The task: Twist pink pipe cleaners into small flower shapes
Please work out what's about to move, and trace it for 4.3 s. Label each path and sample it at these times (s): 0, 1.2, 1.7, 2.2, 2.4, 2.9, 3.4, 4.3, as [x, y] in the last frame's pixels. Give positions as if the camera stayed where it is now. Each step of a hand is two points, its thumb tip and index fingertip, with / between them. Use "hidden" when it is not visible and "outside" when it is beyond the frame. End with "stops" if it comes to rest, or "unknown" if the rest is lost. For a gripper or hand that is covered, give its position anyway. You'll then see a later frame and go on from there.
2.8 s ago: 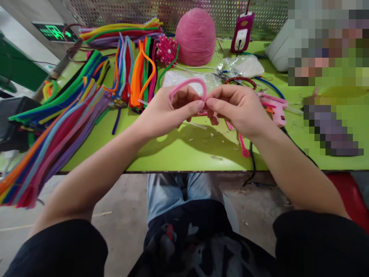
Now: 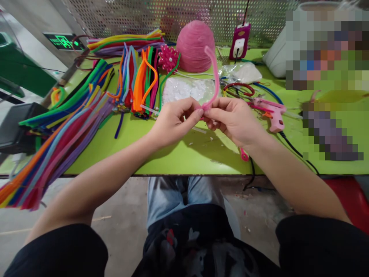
left hand: [203, 112]/[199, 120] [203, 116]/[197, 126] [206, 114]/[196, 123] [208, 112]/[195, 124] [210, 113]/[193, 122] [211, 103]/[192, 119] [208, 114]/[197, 117] [214, 112]/[201, 120]
right hand: [201, 113]/[206, 113] [195, 119]/[207, 119] [196, 119]/[208, 121] [206, 119]/[201, 126] [199, 124]/[198, 129] [206, 112]/[205, 116] [199, 107]/[210, 113] [202, 108]/[211, 114]

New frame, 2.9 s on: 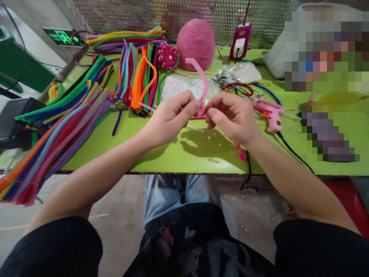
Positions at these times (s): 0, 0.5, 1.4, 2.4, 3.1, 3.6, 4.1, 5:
left hand: [208, 101]/[189, 117] [206, 112]/[195, 115] [211, 110]/[198, 118] [206, 109]/[193, 107] [208, 102]/[193, 104] [203, 105]/[198, 107] [211, 104]/[199, 111] [215, 102]/[195, 118]
right hand: [204, 110]/[203, 115] [196, 105]/[207, 111] [199, 106]/[209, 112] [198, 100]/[208, 114] [193, 109]/[205, 119] [193, 105]/[208, 113] [198, 107]/[207, 112] [194, 105]/[205, 109]

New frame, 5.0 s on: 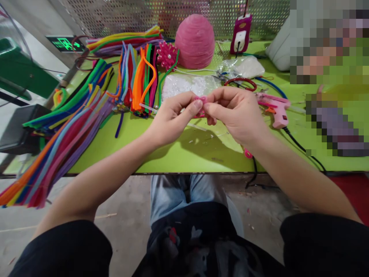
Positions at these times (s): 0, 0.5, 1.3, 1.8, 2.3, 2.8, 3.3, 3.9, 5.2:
pink pipe cleaner: [201, 103] [201, 108] [197, 94] [195, 90] [198, 102] [203, 122] [201, 96] [201, 103] [193, 102]
smartphone with lit screen: [317, 59] [317, 59] [317, 59] [317, 59] [317, 59] [317, 59] [317, 59] [317, 59] [326, 56]
left hand: [216, 100]/[197, 117] [204, 109]/[185, 119] [198, 92]/[193, 113] [198, 86]/[182, 102] [206, 103]/[194, 106] [205, 131]/[202, 127] [206, 93]/[191, 103] [212, 119]/[197, 105] [200, 111]/[194, 111]
right hand: [194, 104]/[206, 107] [198, 115]/[209, 125] [195, 94]/[202, 106] [201, 79]/[204, 103] [199, 103]/[203, 114] [206, 125]/[213, 131] [213, 90]/[207, 85] [203, 110]/[203, 117] [304, 79]/[318, 71]

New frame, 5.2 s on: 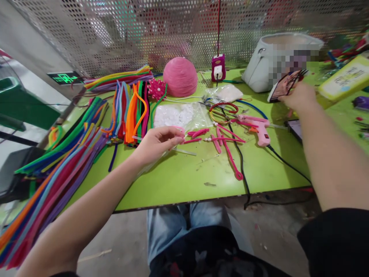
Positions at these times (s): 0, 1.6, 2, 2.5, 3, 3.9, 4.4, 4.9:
smartphone with lit screen: [289, 80] [288, 77] [288, 77] [286, 79] [280, 84] [280, 84] [284, 81] [280, 82]
left hand: [187, 141]/[183, 139] [189, 142]/[183, 140] [187, 135]/[180, 136] [188, 138]/[181, 136] [183, 134]/[178, 131] [189, 145]/[184, 141] [180, 132]/[174, 134] [183, 134]/[175, 135]
right hand: [277, 97]/[287, 90] [261, 95]/[283, 79] [261, 96]/[298, 78] [258, 100]/[291, 82] [249, 87]/[255, 85] [182, 140]/[187, 147] [261, 88]/[250, 93] [255, 80]/[246, 95]

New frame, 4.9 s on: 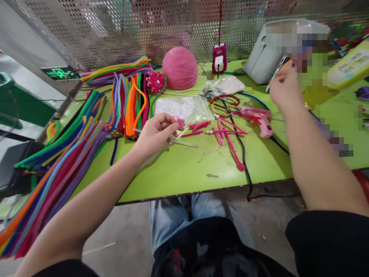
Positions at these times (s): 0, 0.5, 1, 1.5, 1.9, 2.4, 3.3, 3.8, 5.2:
pink pipe cleaner: [180, 123] [185, 128] [185, 125] [185, 124] [185, 125] [188, 125] [187, 129] [184, 123] [188, 129]
left hand: [184, 126]/[176, 128] [189, 136]/[183, 132] [190, 131]/[186, 138] [187, 129]/[183, 137] [186, 131]/[183, 139] [189, 135]/[191, 122] [194, 139]/[185, 137] [187, 129]/[184, 126] [193, 129]/[185, 131]
right hand: [258, 69]/[248, 86] [184, 126]/[191, 129] [185, 130]/[192, 138] [186, 128]/[193, 136] [184, 128]/[192, 137] [189, 122]/[192, 133] [185, 130]/[196, 140] [189, 123]/[189, 123] [183, 129]/[192, 133]

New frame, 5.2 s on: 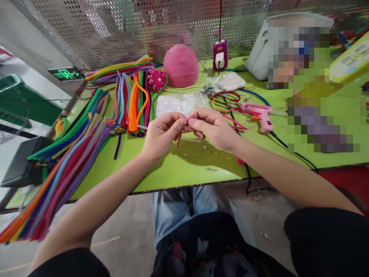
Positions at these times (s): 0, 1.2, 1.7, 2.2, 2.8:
left hand: [192, 122]/[186, 126] [191, 122]/[185, 126] [188, 116]/[179, 119] [193, 129]/[186, 127] [191, 126]/[189, 128]
right hand: [183, 122]/[192, 127] [184, 121]/[192, 129] [243, 96]/[238, 89] [190, 125]/[191, 125] [190, 128]/[193, 126]

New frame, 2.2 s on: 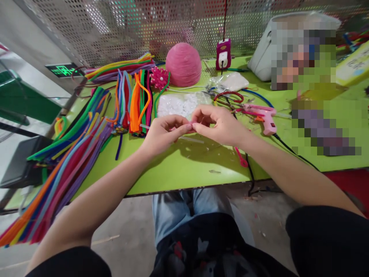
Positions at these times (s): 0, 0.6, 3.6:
pink pipe cleaner: [191, 126] [192, 127] [186, 115]
left hand: [197, 131]/[189, 129] [195, 128]/[192, 130] [188, 121]/[181, 113]
right hand: [194, 127]/[195, 127] [194, 131]/[197, 129] [239, 75]/[237, 79]

